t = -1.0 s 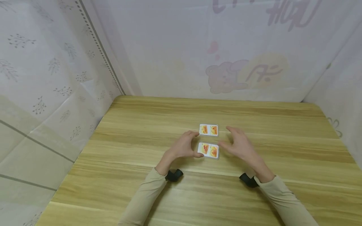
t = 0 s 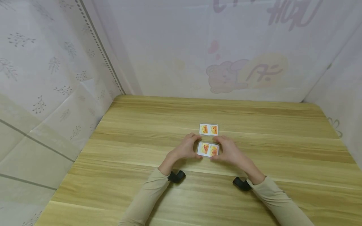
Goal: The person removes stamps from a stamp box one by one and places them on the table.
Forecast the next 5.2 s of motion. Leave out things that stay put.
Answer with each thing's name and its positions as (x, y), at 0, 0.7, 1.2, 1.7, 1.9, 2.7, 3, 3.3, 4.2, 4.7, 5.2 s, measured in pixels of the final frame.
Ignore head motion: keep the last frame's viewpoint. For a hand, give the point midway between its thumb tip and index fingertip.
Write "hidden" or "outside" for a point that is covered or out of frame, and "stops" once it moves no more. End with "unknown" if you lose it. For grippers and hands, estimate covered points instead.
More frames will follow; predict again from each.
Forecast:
clear plastic box lid: (208, 149) (208, 149) (208, 149) (208, 149) (209, 149) (215, 148) (219, 149) (223, 149) (234, 149) (239, 149) (243, 150)
right hand: (208, 150) (207, 153) (207, 152) (207, 152) (208, 152) (214, 150) (219, 150) (221, 150) (233, 151) (238, 151) (242, 152)

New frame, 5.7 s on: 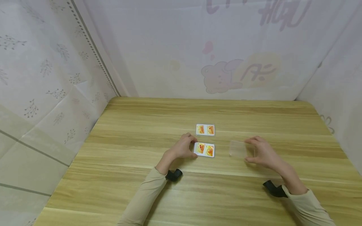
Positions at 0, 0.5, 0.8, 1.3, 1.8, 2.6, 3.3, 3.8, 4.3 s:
clear plastic box lid: (242, 149) (247, 150) (249, 151) (254, 152) (256, 153) stops
right hand: (242, 151) (247, 152) (250, 152) (254, 154) (256, 155) (257, 156) (257, 156) (250, 151) (242, 148)

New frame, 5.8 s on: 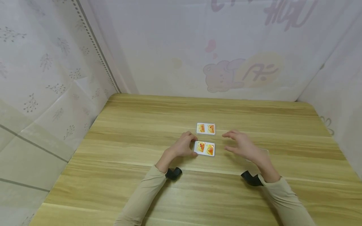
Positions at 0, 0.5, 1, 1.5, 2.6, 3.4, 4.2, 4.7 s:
right hand: (220, 143) (214, 143) (209, 144) (207, 145) (207, 148) (208, 148) (209, 147) (209, 145)

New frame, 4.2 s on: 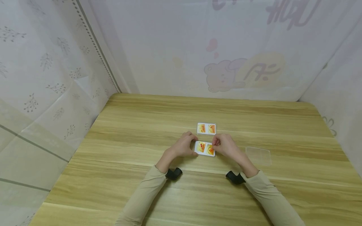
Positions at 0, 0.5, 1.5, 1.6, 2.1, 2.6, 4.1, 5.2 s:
yellow and red stamp: (211, 149) (211, 148) (215, 147) (215, 147) (219, 146) (224, 147) (235, 150) (236, 150)
right hand: (209, 148) (210, 145) (213, 143) (213, 143) (217, 143) (222, 143) (233, 145) (234, 147)

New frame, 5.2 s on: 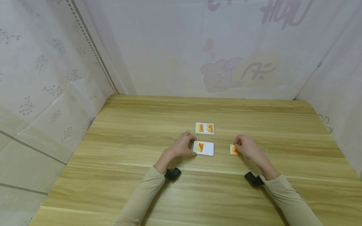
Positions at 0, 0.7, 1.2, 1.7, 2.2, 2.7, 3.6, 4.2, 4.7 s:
right hand: (232, 146) (233, 146) (229, 143) (222, 141) (216, 141) (210, 141) (201, 142) (198, 144) (197, 146)

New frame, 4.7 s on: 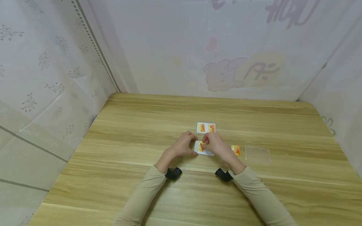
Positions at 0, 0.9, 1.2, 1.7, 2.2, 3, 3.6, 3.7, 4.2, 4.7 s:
yellow and red stamp: (201, 146) (201, 146) (201, 146) (201, 146) (201, 146) (202, 146) (204, 145) (205, 145) (208, 145) (214, 145)
right hand: (199, 146) (199, 146) (199, 145) (199, 145) (199, 144) (200, 144) (202, 142) (202, 141) (206, 140) (211, 140)

